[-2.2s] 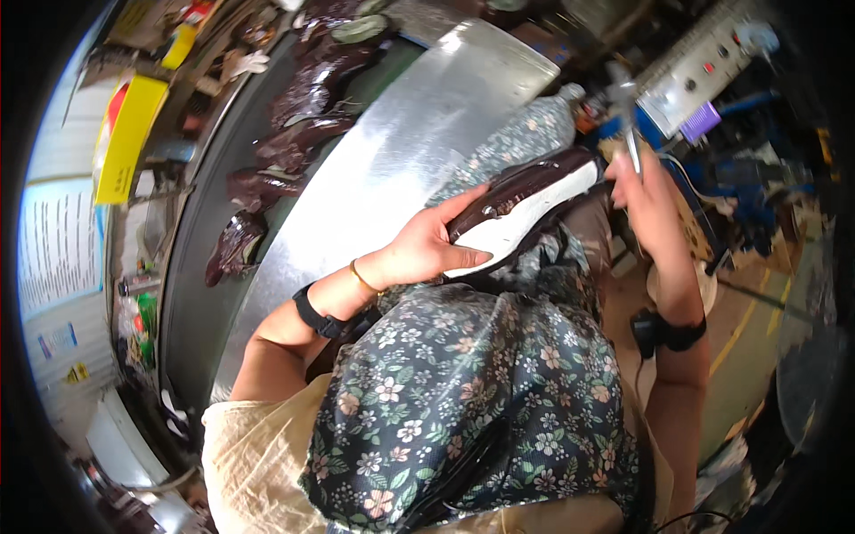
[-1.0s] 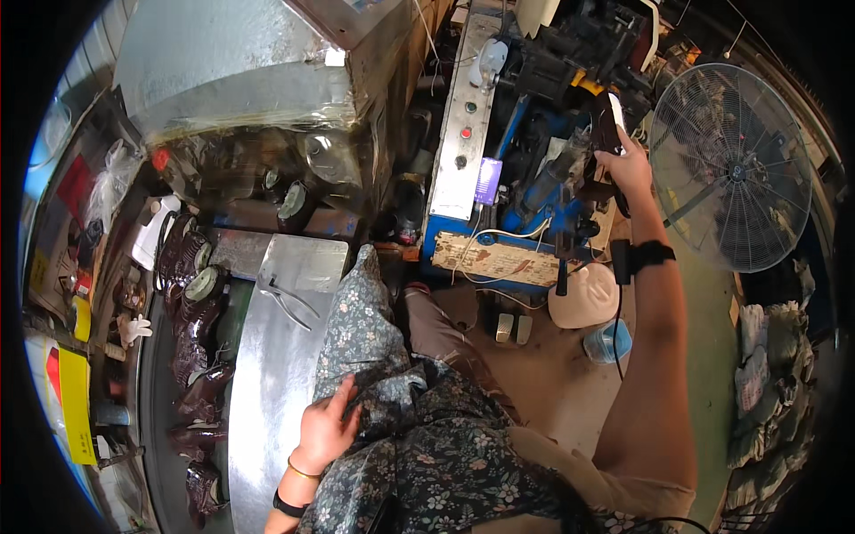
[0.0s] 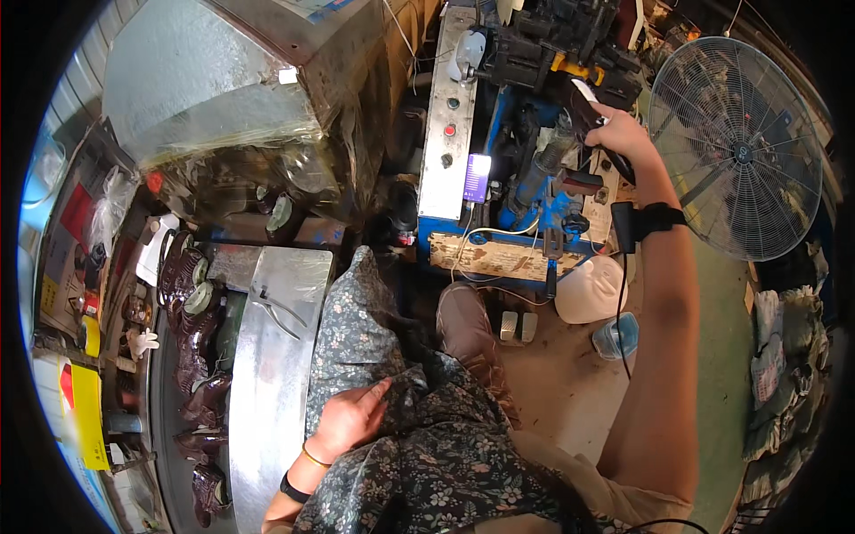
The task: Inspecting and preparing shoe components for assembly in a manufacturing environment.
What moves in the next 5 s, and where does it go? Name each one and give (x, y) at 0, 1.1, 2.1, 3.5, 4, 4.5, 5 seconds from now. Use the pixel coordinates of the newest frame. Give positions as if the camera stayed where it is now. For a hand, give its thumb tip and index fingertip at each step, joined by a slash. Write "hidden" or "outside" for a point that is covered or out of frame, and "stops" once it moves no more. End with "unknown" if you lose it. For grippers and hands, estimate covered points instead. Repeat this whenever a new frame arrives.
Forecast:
brown leather shoe with white insole: (594, 123) hidden (565, 162) stops
brown leather shoe with white insole: (206, 400) (198, 393) (324, 377) (351, 381) (347, 367) (346, 362) (381, 420)
left hand: (382, 407)/(389, 381) (213, 386)/(211, 372) (341, 341)/(311, 289) (340, 340)/(330, 319) (304, 316)/(324, 306) (339, 357)/(318, 339) (398, 414)/(406, 383)
right hand: (589, 142)/(592, 107) (569, 97)/(557, 78) (326, 332)/(318, 301) (351, 339)/(362, 347) (370, 371)/(363, 345) (354, 364)/(351, 336) (404, 398)/(387, 378)

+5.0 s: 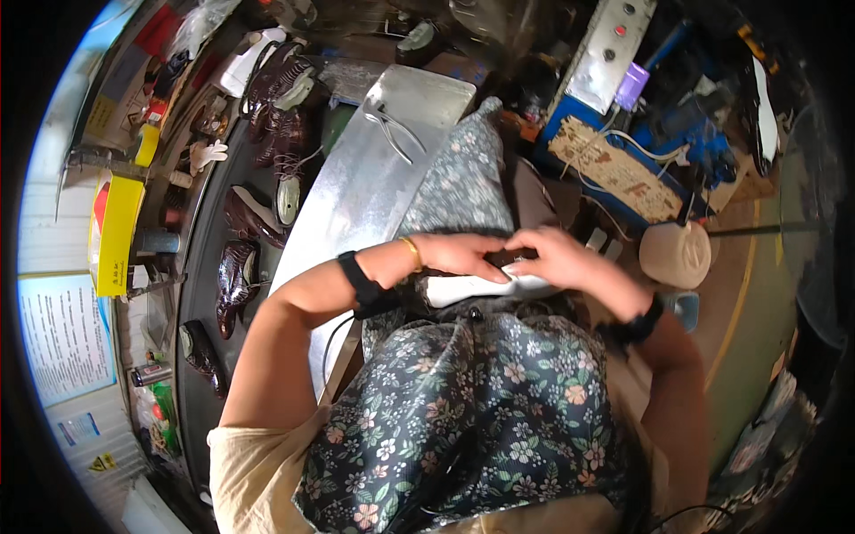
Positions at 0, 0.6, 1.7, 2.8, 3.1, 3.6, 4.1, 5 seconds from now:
metal lasting pliers: (391, 132) (391, 132) (571, 256) (562, 171) (448, 95) (397, 110) stops
brown leather shoe with white insole: (759, 117) (759, 117) (759, 117) (759, 117) (759, 117) (771, 87) (601, 65) (414, 32)
brown leather shoe with white insole: (488, 280) (492, 248) (522, 259) (465, 228) (366, 167) (363, 179) (363, 179) (337, 203)
left hand: (504, 280)/(518, 250) (511, 246)/(507, 235) (531, 262)/(542, 228) (504, 214)/(497, 218) (416, 228)/(403, 186) (438, 250)/(438, 221) (498, 126)/(502, 103) (309, 231)/(327, 196)
right hand: (514, 265)/(502, 236) (436, 143)/(449, 146) (576, 275)/(578, 265) (560, 198)/(563, 205) (446, 111)/(455, 96) (756, 103)/(771, 87) (573, 188)/(640, 108) (418, 83)/(423, 62)

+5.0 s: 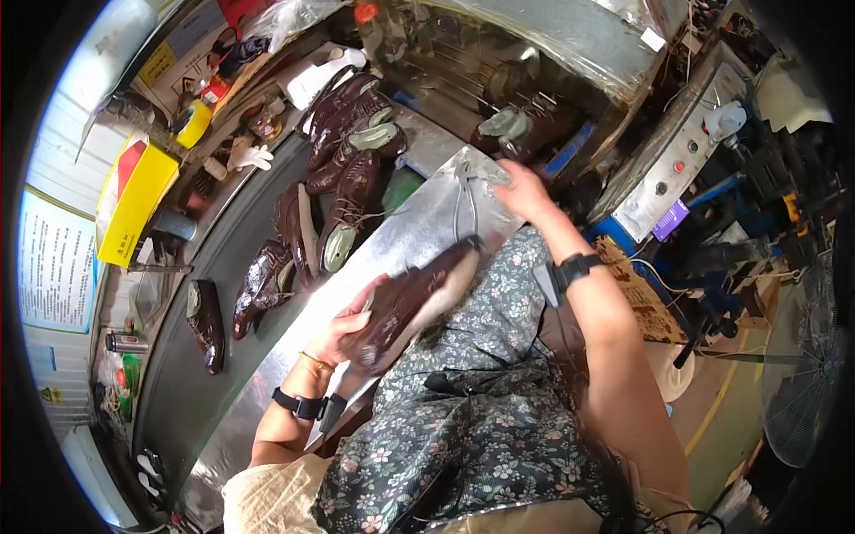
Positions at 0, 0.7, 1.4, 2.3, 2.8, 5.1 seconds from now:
brown leather shoe with white insole: (414, 304) (749, 278) (775, 270) (772, 275) stops
brown leather shoe with white insole: (350, 211) (350, 211) (350, 211) (354, 181) (519, 299) (514, 320)
left hand: (369, 313)/(385, 273) (492, 348)/(507, 326) (468, 317)/(472, 312) (377, 184)/(357, 173) (476, 319)/(495, 309) (490, 249)/(490, 256)
right hand: (494, 179)/(503, 156) (716, 327)/(749, 300) (759, 279)/(779, 258) (761, 242)/(769, 222) (547, 211)/(544, 197) (519, 304)/(512, 293)

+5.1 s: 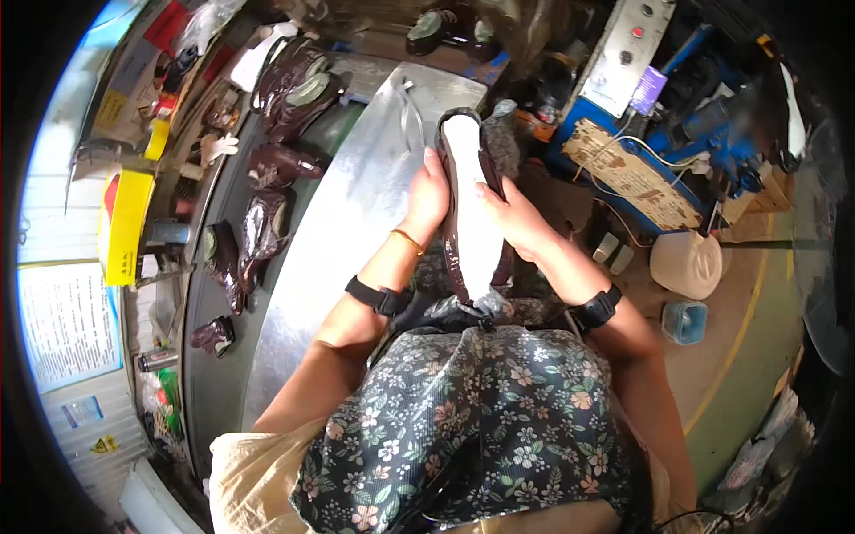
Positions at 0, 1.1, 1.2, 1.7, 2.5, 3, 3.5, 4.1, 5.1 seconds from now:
metal lasting pliers: (410, 112) (410, 112) (410, 112) (410, 112) (409, 102) (408, 104) (528, 138) (568, 258) (576, 267)
brown leather shoe with white insole: (472, 207) (482, 284) (486, 277) (480, 261) (487, 268) (484, 276) (509, 259) (509, 272) (505, 271)
left hand: (433, 144)/(442, 155) (507, 284)/(522, 260) (509, 277)/(524, 259) (507, 261)/(517, 249) (513, 263)/(519, 238) (518, 274)/(526, 255) (522, 261)/(525, 237) (523, 268)/(537, 240) (545, 272)/(540, 256)
right hand: (480, 193)/(476, 187) (521, 265)/(523, 249) (525, 254)/(527, 242) (523, 238)/(521, 229) (410, 133)/(425, 115) (410, 122)/(425, 107) (536, 185)/(541, 192) (576, 288)/(586, 296) (564, 286)/(577, 299)

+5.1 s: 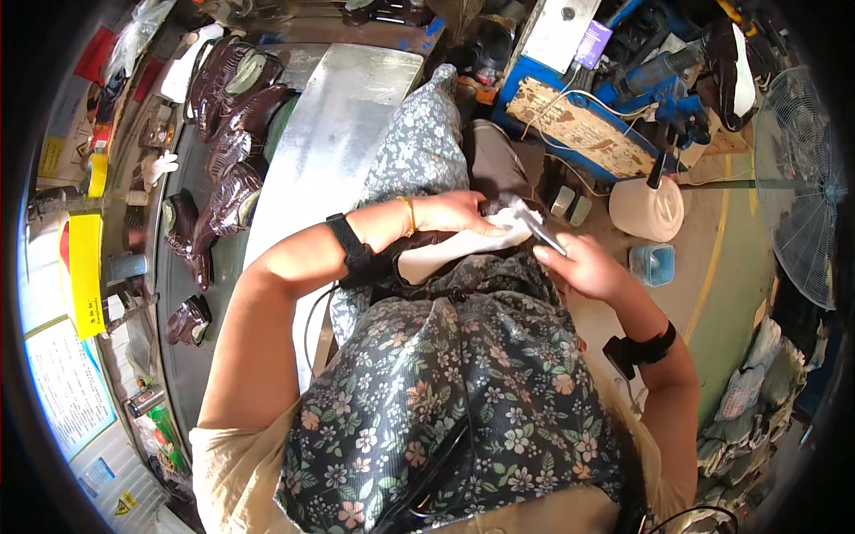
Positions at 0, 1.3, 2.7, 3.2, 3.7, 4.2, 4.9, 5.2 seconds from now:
metal lasting pliers: (537, 230) (349, 94) stops
brown leather shoe with white insole: (732, 73) (739, 56) (300, 10) hidden hidden hidden hidden hidden
brown leather shoe with white insole: (465, 243) (319, 179) (309, 221) (424, 152) (756, 63) (757, 61) (746, 57) (736, 38)
left hand: (506, 238)/(498, 222) (440, 204)/(446, 180) (287, 270)/(314, 244) (371, 151)/(392, 134) (418, 230)/(422, 211) (429, 235)/(434, 214) (419, 218)/(425, 204) (293, 189)/(281, 176)
right hand: (528, 251)/(542, 260) (727, 78)/(745, 56) (301, 48)/(305, 25) (483, 232)/(488, 169) (743, 89)/(763, 72) (746, 92)/(759, 64) (715, 81)/(738, 66) (725, 56)/(739, 43)

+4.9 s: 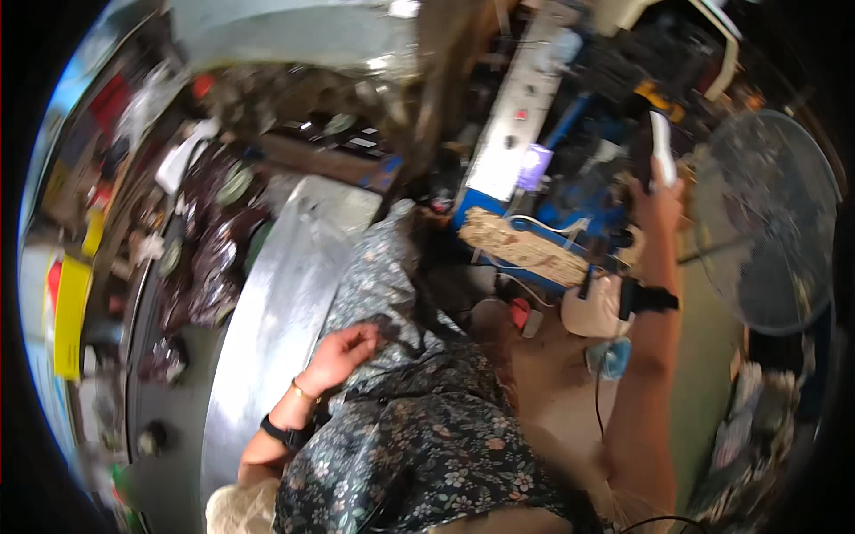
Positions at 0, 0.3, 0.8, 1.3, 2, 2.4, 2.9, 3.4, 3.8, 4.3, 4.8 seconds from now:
brown leather shoe with white insole: (655, 154) (653, 131) (653, 145) stops
brown leather shoe with white insole: (210, 296) (210, 296) (218, 301) (205, 323) (358, 322) (360, 313) (366, 323) (377, 333) (379, 325) (366, 323) (368, 328)
left hand: (373, 342)/(378, 330) (267, 304)/(258, 291) (205, 334)/(188, 292) (199, 361)/(185, 359) (369, 286)/(365, 240) (382, 283)/(365, 241) (352, 251)/(366, 246) (364, 272)/(364, 252) (372, 273)/(372, 257) (336, 266)/(343, 266) (372, 349)/(361, 302)
right hand: (636, 180)/(658, 157) (649, 149)/(663, 129) (592, 195)/(595, 175) (433, 278)/(429, 269) (371, 276)/(369, 249) (371, 265)/(367, 242) (366, 266)/(367, 251) (414, 277)/(401, 290) (383, 296)/(393, 295) (372, 300)/(378, 297) (354, 220)/(370, 214)

